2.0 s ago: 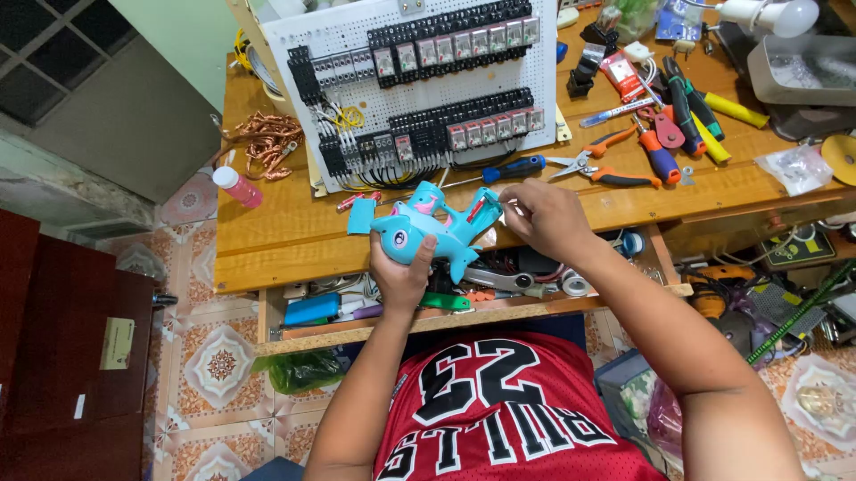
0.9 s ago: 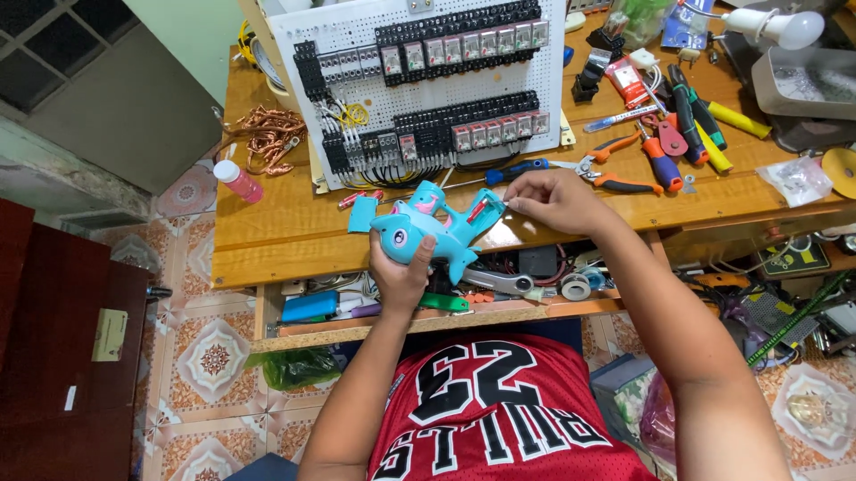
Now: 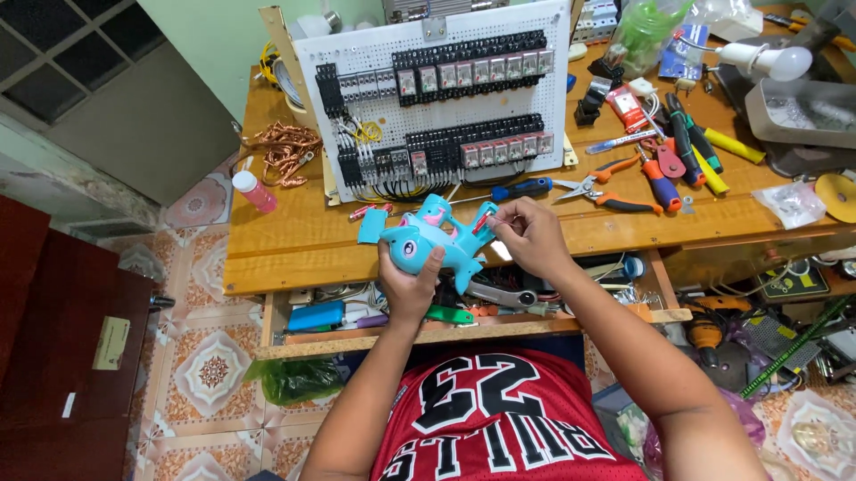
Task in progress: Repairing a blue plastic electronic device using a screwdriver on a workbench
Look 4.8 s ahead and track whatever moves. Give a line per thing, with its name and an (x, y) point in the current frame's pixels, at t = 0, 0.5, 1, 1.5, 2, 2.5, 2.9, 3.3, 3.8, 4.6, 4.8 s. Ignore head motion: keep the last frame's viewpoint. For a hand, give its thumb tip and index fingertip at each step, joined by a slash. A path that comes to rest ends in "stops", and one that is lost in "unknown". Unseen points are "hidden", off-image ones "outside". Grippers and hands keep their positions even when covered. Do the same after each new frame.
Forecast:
blue dolphin bubble gun toy: (435, 243) (432, 246) (432, 245) (432, 248) (428, 247) (430, 243) (425, 244) (424, 243) (430, 246) (455, 250) (466, 252)
left hand: (436, 245)/(403, 230) (435, 246)/(403, 231) (441, 251)/(402, 233) (448, 257)/(406, 240) (440, 251)/(394, 234) (450, 256)/(402, 242) (445, 251)/(402, 242) (417, 251)/(387, 226) (399, 269)/(385, 227) (438, 263)/(404, 242) (492, 273)/(477, 214)
right hand: (493, 223)/(495, 218) (487, 224)/(492, 214) (487, 223)/(491, 211) (488, 217)/(490, 215) (488, 215)/(489, 215) (479, 215)/(480, 200) (476, 216)/(480, 206) (483, 217)/(491, 196) (504, 230)/(517, 194) (514, 199)/(507, 179) (497, 209)/(489, 191)

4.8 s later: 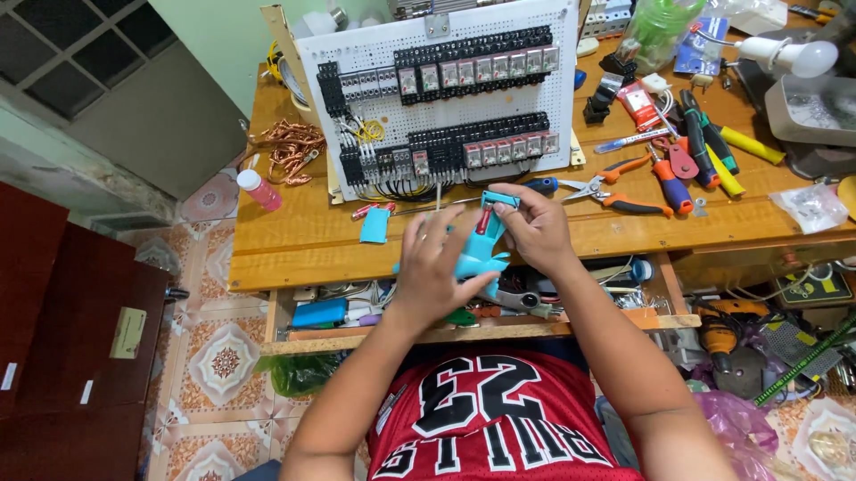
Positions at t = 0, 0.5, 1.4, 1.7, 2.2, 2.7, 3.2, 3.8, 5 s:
blue dolphin bubble gun toy: (471, 251) (474, 252) (479, 248) (478, 250) (476, 250) (474, 248) (469, 242) (469, 239) (469, 231)
red AA battery: (483, 220) (477, 221) (480, 219) (477, 218) (476, 218) (471, 215) (467, 211) (468, 209) hidden
left hand: (496, 272)/(481, 213) (490, 300)/(477, 203) (489, 296)/(482, 200) (489, 295)/(480, 199) (485, 295)/(476, 199) (480, 286)/(473, 194) (481, 279)/(465, 192) (482, 277)/(467, 189) (480, 278)/(473, 194)
right hand: (503, 207)/(496, 188) (516, 211)/(506, 178) (507, 210)/(505, 207) (500, 207)/(501, 204) (507, 204)/(507, 204) (504, 218)/(504, 222) (506, 205)/(505, 205) (500, 219)/(508, 223) (482, 232)/(494, 241)

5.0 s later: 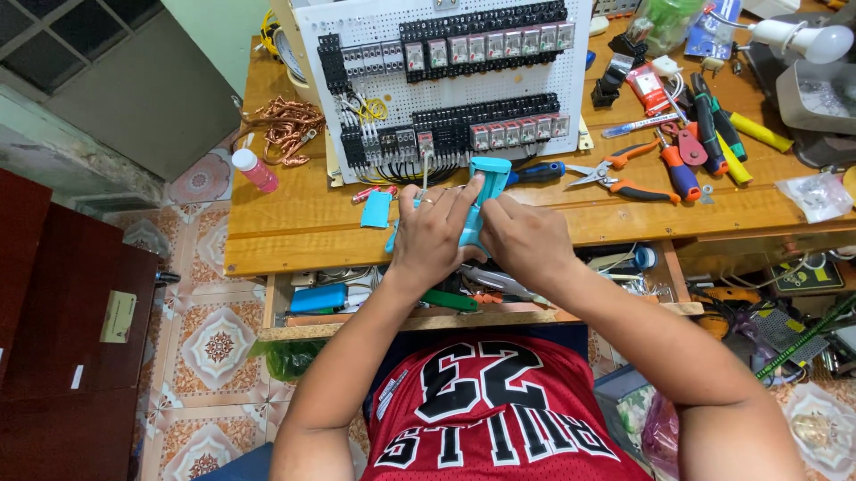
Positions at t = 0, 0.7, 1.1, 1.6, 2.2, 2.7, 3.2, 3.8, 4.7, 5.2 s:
blue dolphin bubble gun toy: (472, 216) (471, 213) (470, 214) (471, 211) (467, 209) (469, 200) (472, 217) (341, 278) (387, 276) (454, 272)
red AA battery: hidden hidden hidden hidden hidden (473, 198) (478, 193) (526, 180) (648, 68) (656, 80)
left hand: (482, 265)/(478, 178) (476, 256)/(471, 168) (471, 246)/(472, 168) (463, 240)/(470, 166) (464, 229)/(465, 163) (467, 227)/(467, 166) (476, 256)/(472, 174) (383, 332)/(316, 226) (409, 342)/(382, 241) (449, 336)/(471, 228)
right hand: (486, 218)/(498, 228) (490, 213)/(494, 209) (488, 217)/(486, 212) (487, 218)/(482, 206) (476, 219)/(473, 205) (467, 208)/(477, 182) (473, 198)/(480, 188) (544, 172)/(542, 167) (672, 52)/(664, 73) (696, 61)/(680, 70)

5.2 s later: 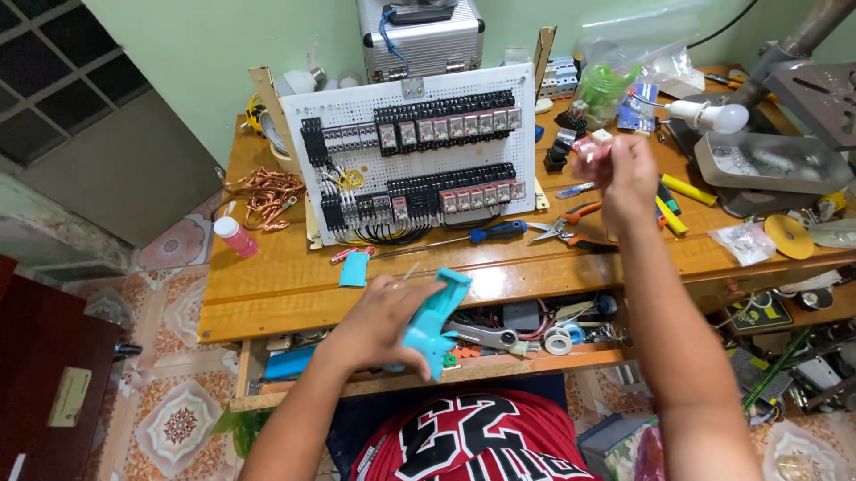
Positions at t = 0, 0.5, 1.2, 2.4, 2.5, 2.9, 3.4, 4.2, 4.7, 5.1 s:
blue dolphin bubble gun toy: (431, 327) (439, 306) (419, 294) (414, 314) (413, 316) (418, 331) (428, 317) (431, 302) (401, 297) (401, 297)
red AA battery: (593, 152) (498, 246) hidden hidden hidden hidden hidden hidden (524, 231) (467, 246)
blue plastic battery cover: (354, 269) (354, 269) (354, 269) (354, 269) (354, 269) (354, 269) (351, 269) (348, 267) (287, 277) (264, 281)
left hand: (429, 392)/(444, 284) (441, 362)/(466, 272) (428, 360)/(427, 317) (344, 447)/(339, 461) (349, 479)/outside (347, 353)/(338, 339) (366, 292)/(345, 263) (363, 283)/(341, 248) (301, 293)/(277, 263) (279, 290)/(252, 276)
right hand: (621, 138)/(610, 144) (475, 258)/(466, 243) (480, 256)/(482, 273) (474, 265)/(488, 279) (474, 266)/(484, 281) (487, 265)/(487, 277) (496, 262)/(498, 270) (486, 256)/(489, 253) (497, 231)/(501, 224) (377, 264)/(370, 256)

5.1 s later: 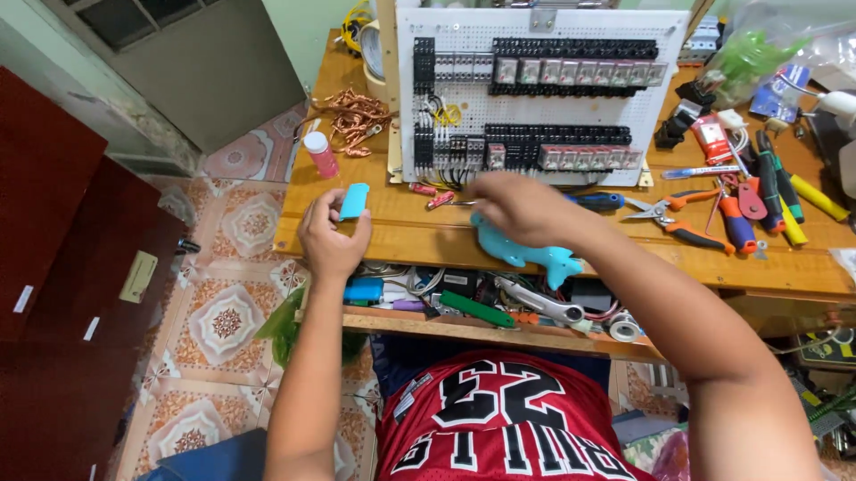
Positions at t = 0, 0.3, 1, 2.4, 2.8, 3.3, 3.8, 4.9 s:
blue dolphin bubble gun toy: (522, 249) (522, 249) (522, 249) (515, 216) (500, 217) (503, 220) (501, 220) (542, 246)
red AA battery: (559, 207) (509, 209) (403, 213) stops
left hand: (364, 214)/(342, 194) (360, 216)/(340, 189) (357, 218)/(342, 194) (515, 248)/(462, 193) (494, 233)/(470, 202) (486, 241)/(477, 214) (504, 248)/(494, 213) (505, 261)/(505, 225)
right hand: (476, 206)/(468, 197) (401, 210)/(397, 207) (490, 205)/(475, 200) (534, 267)/(547, 224) (543, 273)/(558, 218) (556, 277)/(567, 219) (556, 264)/(561, 228) (830, 185)/(837, 167)

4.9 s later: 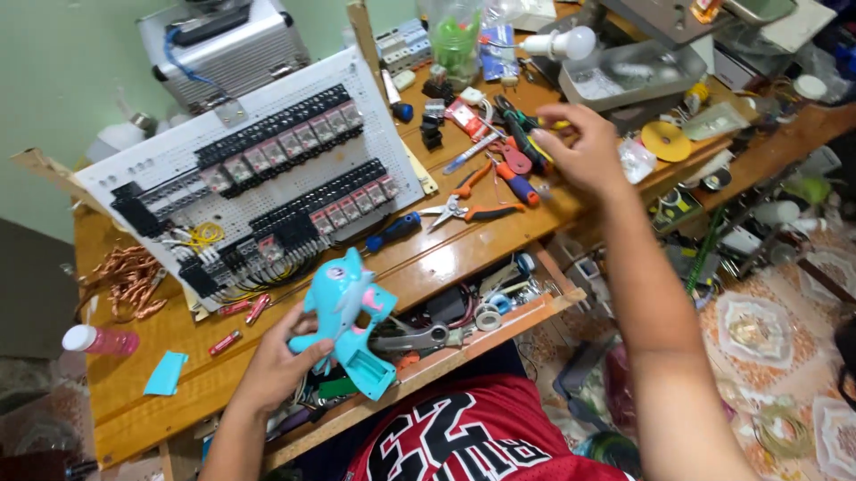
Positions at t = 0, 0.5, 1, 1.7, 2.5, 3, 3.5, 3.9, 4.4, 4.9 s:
blue dolphin bubble gun toy: (345, 315) (367, 290) (354, 294) (349, 297) (351, 297) (351, 297) (351, 297) (350, 300) (348, 300) (348, 293)
long screwdriver with blue and black handle: (381, 239) (381, 239) (377, 236) (470, 182) (477, 265) (478, 296) (588, 270) (474, 308) (431, 377) (342, 403)
left hand: (332, 342)/(327, 299) (346, 302)/(347, 286) (323, 296)/(309, 267) (321, 302)/(308, 276) (300, 334)/(303, 322) (297, 352)/(305, 352) (300, 377)/(299, 362) (370, 393)/(302, 305) (368, 384)/(300, 312) (370, 381)/(301, 305)
right hand: (537, 132)/(535, 114) (528, 154)/(533, 136) (414, 240)/(401, 221) (511, 181)/(495, 153) (545, 254)/(538, 214) (554, 281)/(538, 250) (638, 273)/(609, 243) (520, 311)/(511, 273) (495, 363)/(466, 346) (425, 419)/(390, 386)

